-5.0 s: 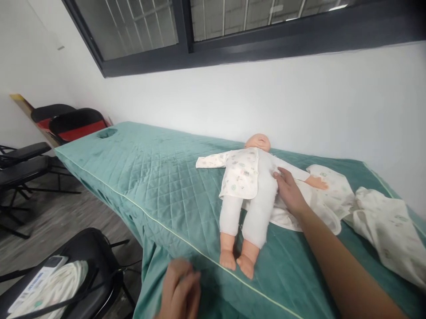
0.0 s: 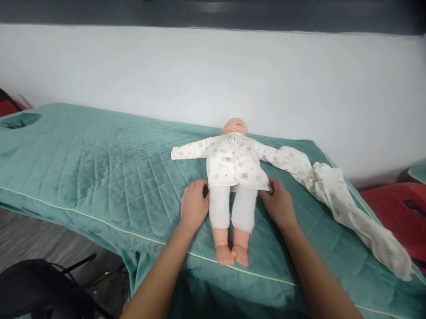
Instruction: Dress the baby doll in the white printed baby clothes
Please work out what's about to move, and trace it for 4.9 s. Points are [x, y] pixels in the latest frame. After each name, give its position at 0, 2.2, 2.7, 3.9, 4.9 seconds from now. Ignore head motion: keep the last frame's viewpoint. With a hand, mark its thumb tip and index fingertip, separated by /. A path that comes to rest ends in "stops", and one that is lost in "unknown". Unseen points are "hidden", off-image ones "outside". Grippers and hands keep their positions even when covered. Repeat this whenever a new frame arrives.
white printed baby shirt: [235, 161] [239, 160] [238, 159] [239, 155] [241, 152]
right hand: [260, 188]/[264, 181] [270, 148]/[263, 147] [282, 152]/[281, 149] [260, 190]/[263, 168] [260, 182]/[257, 176]

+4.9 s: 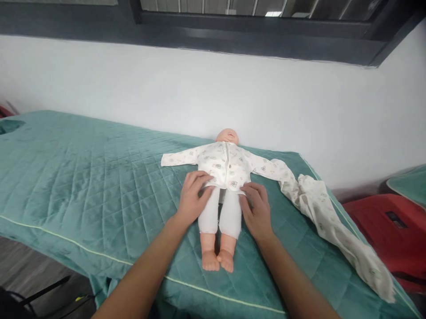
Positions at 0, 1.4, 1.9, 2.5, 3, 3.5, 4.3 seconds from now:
white printed baby pants: [322, 211] [315, 202] [314, 220] [283, 212] [245, 184] [253, 194] [234, 231]
right hand: [244, 197]/[240, 191] [300, 219]/[310, 214] [350, 301]/[349, 285] [355, 318]/[330, 259] unknown

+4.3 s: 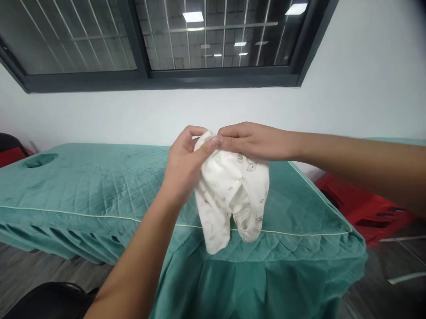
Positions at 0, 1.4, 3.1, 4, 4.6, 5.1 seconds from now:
white printed baby pants: [232, 188] [228, 198] [227, 222] [223, 198] [222, 187] [217, 188]
left hand: [220, 136]/[208, 139] [239, 181]/[238, 176] [228, 202]/[228, 201] [233, 173]/[234, 174] [217, 173]/[215, 170] [212, 170]/[210, 169]

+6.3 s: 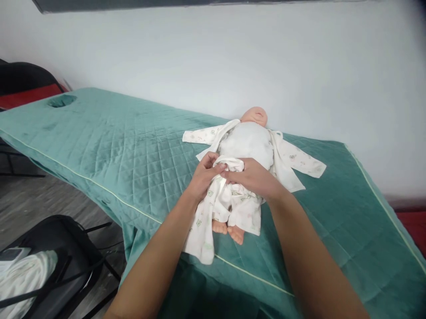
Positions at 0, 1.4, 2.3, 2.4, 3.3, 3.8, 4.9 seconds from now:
white printed baby pants: [226, 199] [238, 209] [233, 229] [232, 227] [233, 216] [233, 199] [234, 198]
left hand: [227, 165]/[220, 164] [239, 186]/[239, 193] [211, 233]/[212, 227] [206, 226]/[207, 225] [209, 199]/[211, 199] [210, 164]/[215, 161] [207, 185]/[207, 184]
right hand: [223, 174]/[230, 179] [238, 189]/[231, 183] [233, 202]/[235, 197] [230, 203]/[236, 197] [236, 198]/[237, 195] [236, 180]/[235, 182] [237, 189]/[230, 185]

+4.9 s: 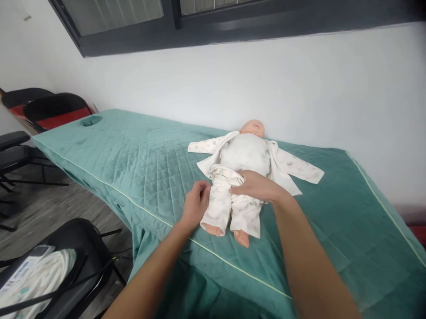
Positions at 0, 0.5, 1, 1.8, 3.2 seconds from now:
left hand: [208, 188]/[208, 188] [208, 181]/[209, 180] [202, 177]/[203, 177] [205, 168]/[205, 163] [205, 174]/[203, 161]
right hand: [233, 192]/[228, 188] [235, 180]/[232, 181] [233, 181]/[231, 181] [230, 180]/[231, 179] [260, 177]/[269, 197]

